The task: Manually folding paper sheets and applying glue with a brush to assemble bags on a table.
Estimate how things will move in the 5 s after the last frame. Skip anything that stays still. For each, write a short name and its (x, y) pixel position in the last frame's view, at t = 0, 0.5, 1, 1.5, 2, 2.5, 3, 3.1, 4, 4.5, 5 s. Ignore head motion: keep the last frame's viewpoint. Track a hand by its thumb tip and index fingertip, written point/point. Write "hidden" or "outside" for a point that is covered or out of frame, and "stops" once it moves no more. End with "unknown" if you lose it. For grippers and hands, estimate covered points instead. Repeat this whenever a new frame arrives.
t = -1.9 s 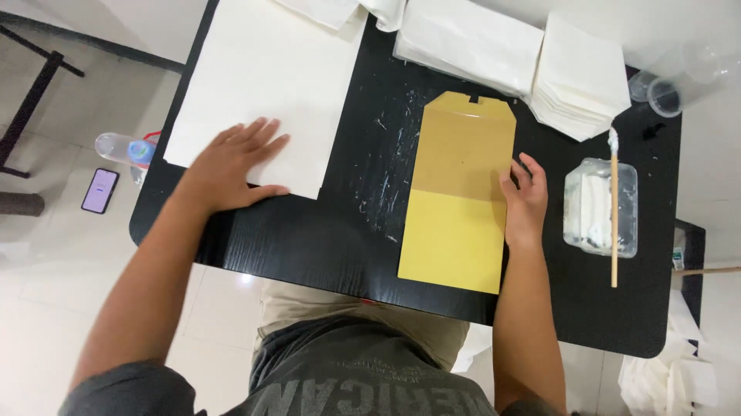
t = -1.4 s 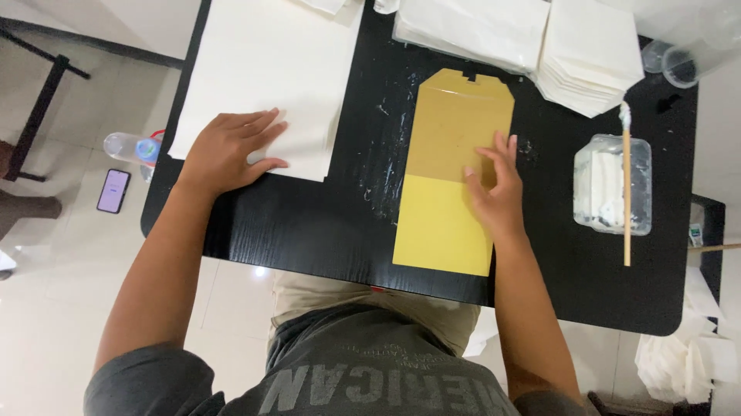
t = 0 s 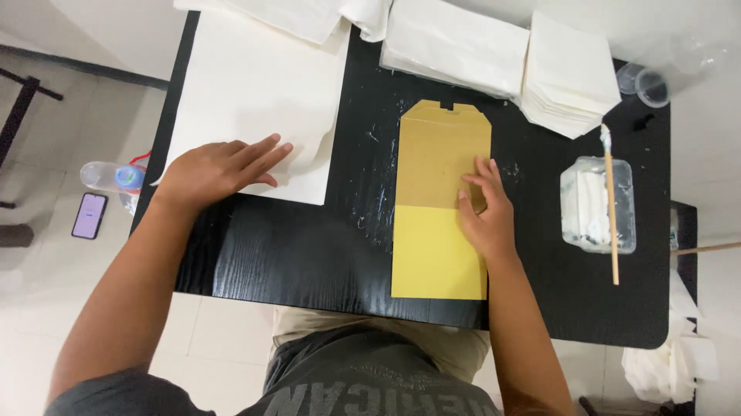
white paper sheet: (257, 98) (258, 91) (255, 105) (254, 117) (262, 116) (271, 107) (249, 96) (248, 97) (461, 153) (466, 146) (455, 154)
left hand: (279, 182)/(293, 146) (266, 161)/(286, 152) (276, 132)/(279, 136) (283, 129)/(279, 119) (287, 134)/(276, 111) (270, 125)/(271, 110) (258, 94)/(253, 102) (257, 88)/(262, 106) (367, 89)/(360, 110) (345, 52)/(337, 78) (384, 73)/(373, 96)
right hand: (461, 193)/(461, 177) (461, 193)/(462, 177) (461, 192)/(462, 181) (461, 190)/(460, 179) (462, 190)/(462, 178) (462, 191)/(462, 178) (463, 192)/(463, 179) (462, 192)/(463, 178) (501, 215)/(499, 157) (539, 172)/(553, 162) (521, 170)/(523, 146)

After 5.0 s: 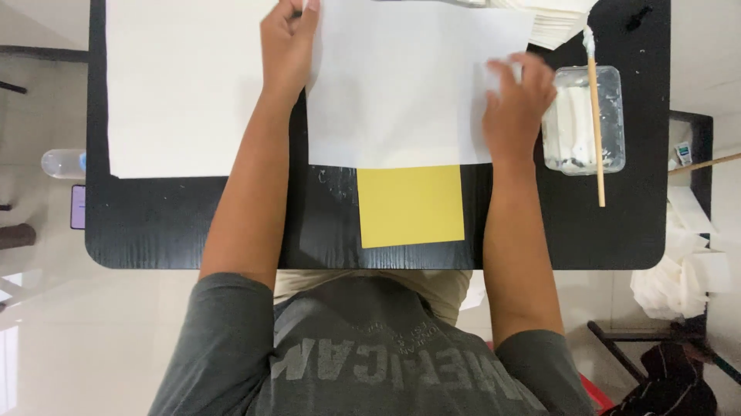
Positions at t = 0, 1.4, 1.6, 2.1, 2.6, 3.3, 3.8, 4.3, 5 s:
yellow cardboard template: (410, 183) (270, 131) (281, 149) (391, 126) (397, 146) (402, 153) (400, 156) (400, 156) (404, 163)
left hand: outside/(307, 29) outside outside (351, 14)/outside (366, 52)/(374, 44) (369, 60)/(378, 51) (362, 72)/(377, 64) (365, 71)/(377, 65) (414, 105)/(413, 74)
right hand: (493, 95)/(491, 67) (446, 112)/(460, 78) (444, 115)/(459, 80) (464, 85)/(470, 59) (469, 86)/(469, 64) (476, 82)/(473, 55) stops

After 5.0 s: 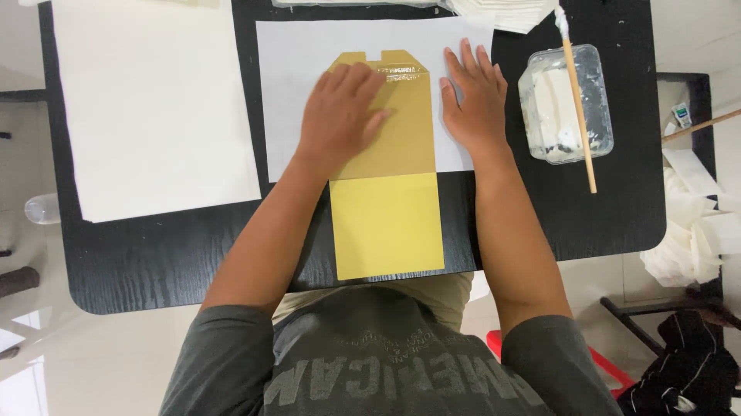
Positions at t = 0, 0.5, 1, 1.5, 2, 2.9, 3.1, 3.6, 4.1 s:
white paper sheet: (376, 99) (376, 99) (378, 100) (374, 98) (351, 96) (353, 95) (360, 95) (370, 98) (370, 99)
left hand: (386, 112)/(380, 81) (388, 121)/(380, 79) (387, 115)/(379, 78) (388, 119)/(379, 78) (365, 82)/(374, 66) (370, 96)/(374, 68) (376, 99)/(383, 72) (408, 116)/(392, 72) (407, 123)/(423, 98)
right hand: (446, 81)/(446, 50) (452, 83)/(478, 47) (456, 109)/(510, 52) (471, 115)/(482, 111) (387, 122)/(397, 127) (416, 185)/(430, 151) (425, 184)/(436, 154) (429, 191)/(432, 168) (430, 190)/(437, 164)

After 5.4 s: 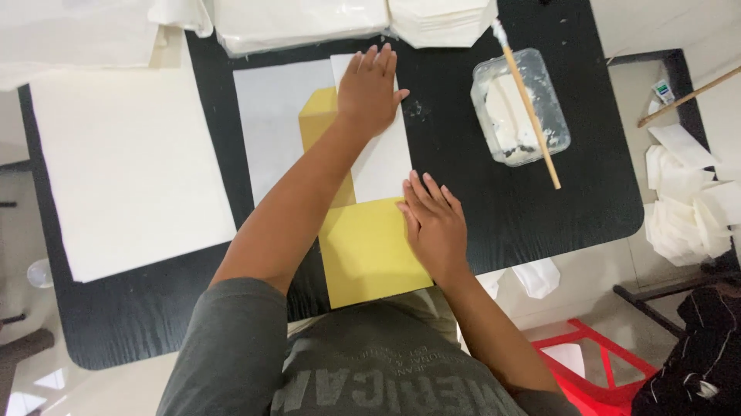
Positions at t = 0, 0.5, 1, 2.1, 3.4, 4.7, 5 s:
left hand: (408, 91)/(393, 57) (395, 178)/(400, 151) (414, 92)/(396, 46) (380, 191)/(371, 145) (288, 125)/(257, 97) (290, 154)/(290, 104) (275, 154)/(192, 116)
right hand: (399, 207)/(403, 183) (399, 205)/(403, 182) (389, 212)/(403, 184) (365, 112)/(371, 72) (345, 116)/(343, 84) stops

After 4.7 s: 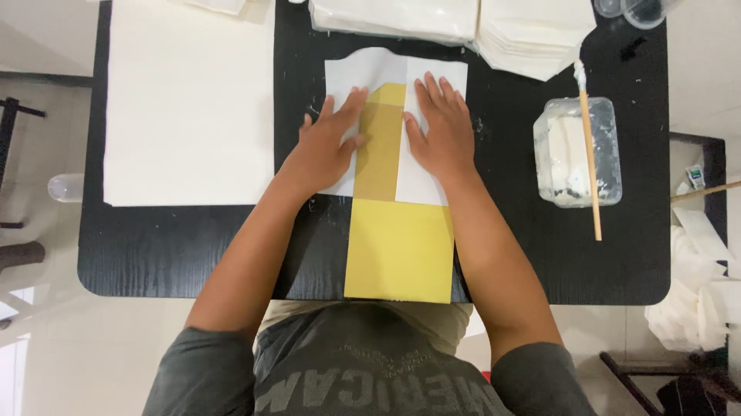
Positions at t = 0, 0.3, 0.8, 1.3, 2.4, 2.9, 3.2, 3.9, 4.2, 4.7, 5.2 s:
white paper sheet: (391, 128) (386, 125) (391, 125) (406, 128) (393, 126) (385, 126) (387, 126) (402, 126) (402, 126) (405, 127) (437, 134)
left hand: (350, 137)/(364, 89) (337, 133)/(272, 75) (341, 99)/(312, 120) (397, 100)/(379, 127) (342, 91)/(322, 84) (326, 83)/(320, 78) (325, 109)/(308, 121) (400, 113)/(389, 129) (404, 116)/(390, 131) (409, 138)/(415, 112) (414, 143)/(414, 106)
right hand: (408, 115)/(417, 82) (408, 115)/(417, 82) (409, 114)/(416, 81) (407, 113)/(417, 79) (413, 112)/(416, 80) (412, 115)/(416, 83) (412, 114)/(416, 83) (415, 113)/(416, 83) (419, 112)/(416, 84) (423, 108)/(426, 76) (407, 113)/(396, 92)

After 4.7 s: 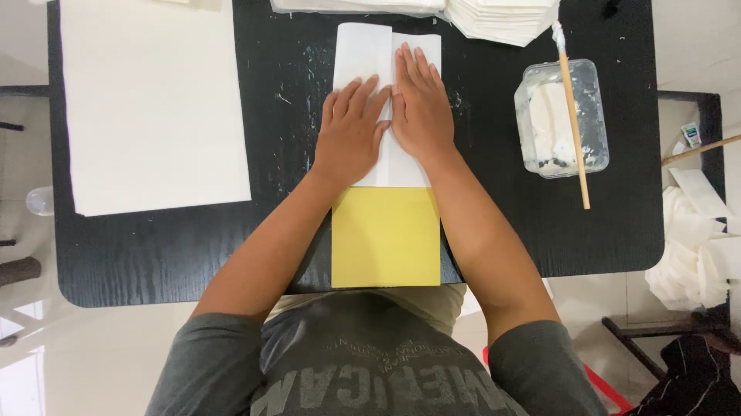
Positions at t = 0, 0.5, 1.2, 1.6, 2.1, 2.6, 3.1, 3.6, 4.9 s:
white paper sheet: (387, 109) (422, 113) stops
left hand: (384, 120)/(388, 91) (389, 124)/(386, 85) (391, 131)/(386, 91) (386, 134)/(398, 97) (426, 140)/(429, 98) (436, 109)/(431, 65) (409, 141)/(397, 94) (415, 87)/(397, 44) (409, 179)/(380, 143)
right hand: (397, 86)/(397, 51) (379, 93)/(366, 72) (328, 63)/(330, 28) (401, 121)/(407, 78) (426, 217)/(454, 172) (428, 204)/(430, 168) (423, 207)/(429, 171) stops

